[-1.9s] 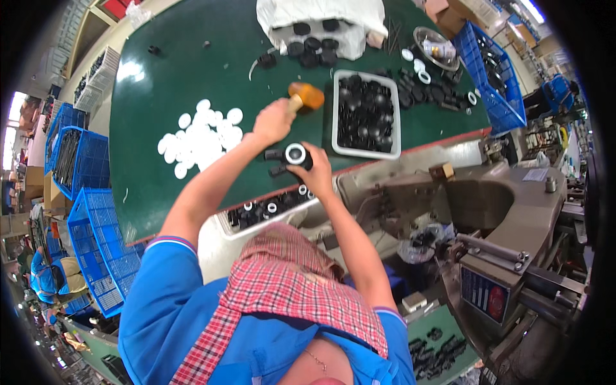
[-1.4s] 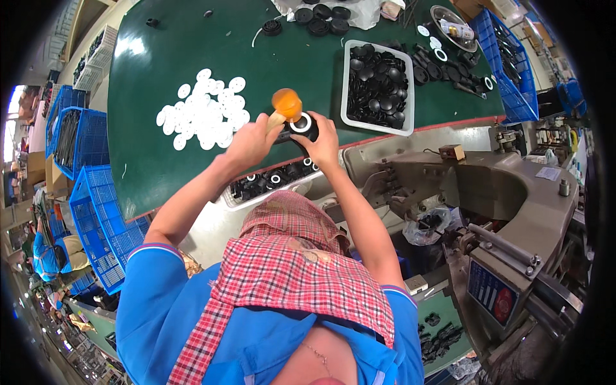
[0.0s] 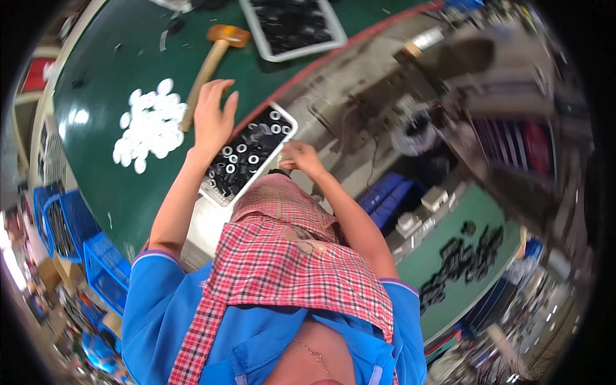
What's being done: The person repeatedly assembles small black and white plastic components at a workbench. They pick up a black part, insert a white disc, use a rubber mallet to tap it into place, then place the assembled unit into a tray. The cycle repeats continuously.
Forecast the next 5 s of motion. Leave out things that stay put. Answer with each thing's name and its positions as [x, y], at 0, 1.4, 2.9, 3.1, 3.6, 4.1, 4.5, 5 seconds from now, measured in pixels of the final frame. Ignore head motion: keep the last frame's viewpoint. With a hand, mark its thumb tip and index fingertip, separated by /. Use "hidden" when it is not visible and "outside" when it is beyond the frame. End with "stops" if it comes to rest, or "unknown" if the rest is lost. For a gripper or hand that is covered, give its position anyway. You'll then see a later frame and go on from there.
black two-pronged plastic joint: hidden [378, 205] [307, 100] [307, 110] [297, 126] [296, 142] [297, 133] [300, 119]
thick black round insert: hidden hidden [278, 100] [293, 101] [294, 120] [295, 133] [296, 122] [300, 106]
white plastic disc: hidden hidden hidden hidden hidden hidden [198, 68] [272, 90]
left hand: [234, 96]/[232, 84] [360, 212]/[365, 195] [286, 105]/[283, 73] [298, 101]/[289, 69] [297, 106]/[285, 82] [173, 89]/[166, 86] [192, 67]/[197, 63] [262, 87]/[273, 79]
right hand: [284, 143]/[284, 144] [393, 213]/[401, 192] [344, 72]/[302, 73] [339, 80]/[300, 85] [313, 85]/[286, 99] [307, 111]/[285, 129] [303, 113]/[296, 105] [316, 103]/[302, 89]

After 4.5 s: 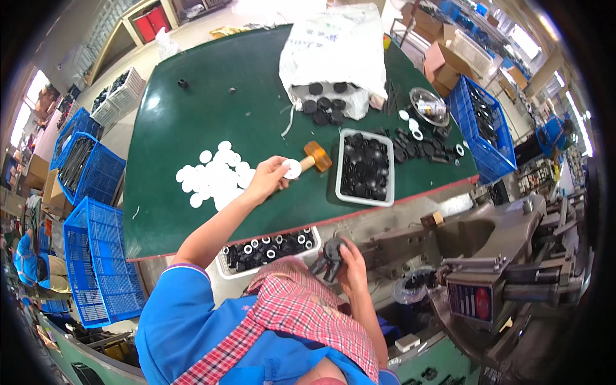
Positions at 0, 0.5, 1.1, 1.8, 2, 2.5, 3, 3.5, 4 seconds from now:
black two-pronged plastic joint: [331, 257] [340, 249] [339, 258] [329, 267] [329, 269] [329, 272] [326, 295] [351, 278] [388, 276]
thick black round insert: [334, 249] [347, 242] [345, 251] hidden hidden hidden hidden hidden hidden
white plastic disc: [291, 169] [340, 226] [341, 235] [338, 255] [337, 258] [338, 263] [335, 293] [363, 277] [401, 277]
left hand: [288, 166]/[291, 164] [331, 218]/[340, 215] [334, 225]/[340, 223] [340, 243]/[338, 242] [339, 247]/[336, 246] [339, 253]/[335, 251] [335, 286]/[348, 268] [352, 263]/[360, 262] [401, 265]/[399, 264]
right hand: [343, 246]/[339, 236] [358, 246]/[353, 231] [356, 254]/[350, 242] [350, 257]/[337, 249] [351, 256]/[335, 249] [349, 259]/[335, 250] [336, 293]/[337, 269] [364, 278]/[372, 258] [399, 282]/[404, 276]

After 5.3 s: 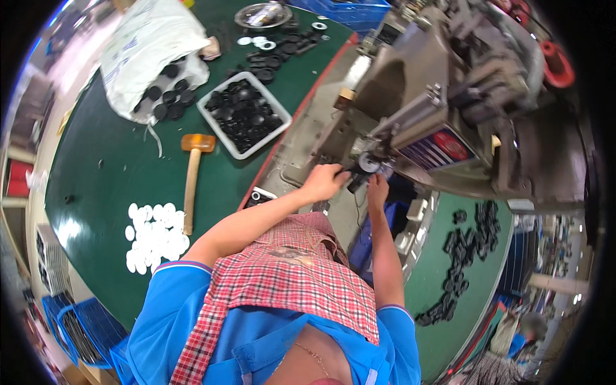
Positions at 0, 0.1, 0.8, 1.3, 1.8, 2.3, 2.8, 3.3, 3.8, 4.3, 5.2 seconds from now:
black two-pronged plastic joint: [364, 168] [346, 168] hidden hidden hidden [212, 200] stops
white plastic disc: [369, 162] [350, 162] [208, 192] stops
left hand: [347, 173]/[340, 173] [327, 176]/[323, 180] [245, 138]/[241, 129] [255, 126]/[249, 118] [245, 117]/[243, 117] [351, 139]/[346, 134] [356, 143]/[350, 144] [298, 122]/[299, 126] [264, 31]/[268, 35] [265, 103]/[265, 97] [209, 185]/[209, 179]
right hand: [371, 174]/[371, 173] [364, 164]/[365, 163] [364, 159]/[369, 153] [366, 157]/[373, 158] [373, 158]/[375, 161] [366, 135]/[364, 135] [366, 139]/[359, 134] [363, 149]/[367, 144] [366, 154]/[369, 150] [367, 159]/[364, 154] [354, 167]/[357, 164]

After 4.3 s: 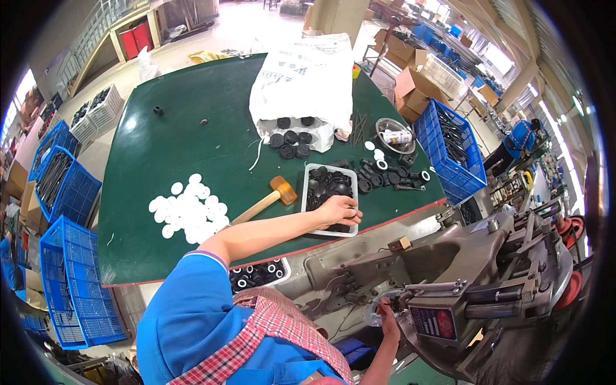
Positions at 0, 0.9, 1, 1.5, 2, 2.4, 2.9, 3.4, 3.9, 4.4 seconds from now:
orange rubber mallet with wooden handle: [263, 203] [263, 203] [263, 203] [263, 203] [263, 203] [263, 203] [263, 203] [266, 192] [241, 216] [249, 223]
left hand: [354, 210]/[357, 205] [271, 226]/[273, 222] [265, 227]/[267, 222] [256, 231]/[258, 226] [262, 227]/[258, 225] [268, 226]/[261, 225] [268, 227]/[258, 223] [271, 196]/[264, 189] [248, 224]/[240, 229] [254, 231]/[245, 227]
right hand: [383, 303]/[384, 299] [370, 302]/[373, 301] [366, 306]/[371, 305] [281, 264]/[287, 242] [261, 244]/[268, 223] stops

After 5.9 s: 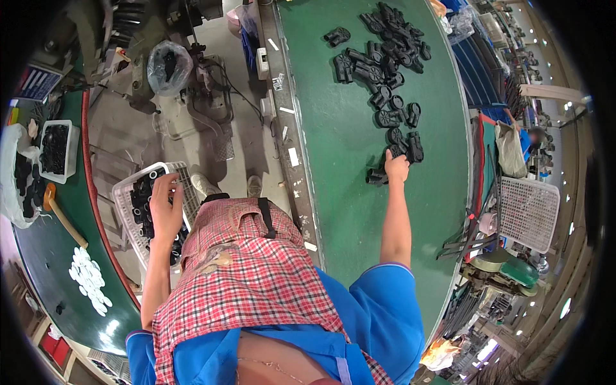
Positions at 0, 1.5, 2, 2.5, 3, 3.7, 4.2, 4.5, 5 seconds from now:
black two-pronged plastic joint: [396, 152] [84, 193] [77, 179] [68, 208] [91, 200] [74, 207] stops
thick black round insert: hidden hidden [51, 188] [75, 203] [95, 192] [80, 199] [76, 194] [78, 197] hidden
white plastic disc: hidden hidden hidden hidden hidden [64, 223] [69, 196] [73, 195] [81, 193]
left hand: [179, 188]/[177, 176] [44, 186]/[42, 192] [40, 193]/[50, 179] [69, 207]/[72, 197] [89, 252]/[83, 258] [58, 224]/[61, 216] [62, 191]/[69, 189] [65, 189]/[70, 188] [73, 188]/[76, 186]
right hand: [386, 152]/[402, 158] [85, 146]/[85, 175] [83, 138]/[80, 165] [62, 185]/[70, 191] [84, 173]/[96, 197] [71, 191]/[80, 193] [66, 181]/[75, 188] [67, 182]/[77, 193] [68, 183]/[80, 196]

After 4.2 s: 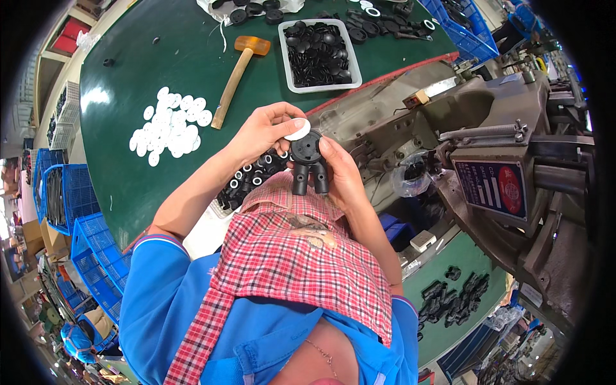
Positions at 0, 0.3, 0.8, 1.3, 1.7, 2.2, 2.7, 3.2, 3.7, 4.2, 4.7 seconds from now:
black two-pronged plastic joint: [308, 158] [308, 161] [309, 170] [316, 174] [333, 177] [362, 187] [399, 169] [396, 168] [398, 168] [395, 163] [259, 114]
white plastic disc: [296, 129] [301, 137] [307, 152] [313, 159] [332, 165] [355, 182] [402, 163] [401, 164] [404, 166] [404, 163] [263, 108]
left hand: [304, 121]/[303, 124] [307, 126]/[305, 127] [313, 142]/[312, 141] [321, 151]/[325, 137] [338, 151]/[346, 146] [355, 165]/[365, 160] [409, 153]/[408, 151] [381, 166]/[376, 165] [382, 166]/[378, 160] [376, 161]/[379, 156] [261, 100]/[255, 90]
right hand: [325, 139]/[306, 134] [324, 141]/[303, 140] [326, 147]/[303, 149] [331, 152]/[318, 139] [343, 160]/[342, 144] [362, 183]/[374, 164] [406, 173]/[407, 164] [410, 174]/[405, 167] [400, 179]/[394, 176] [404, 169]/[410, 169] [407, 172]/[414, 169]

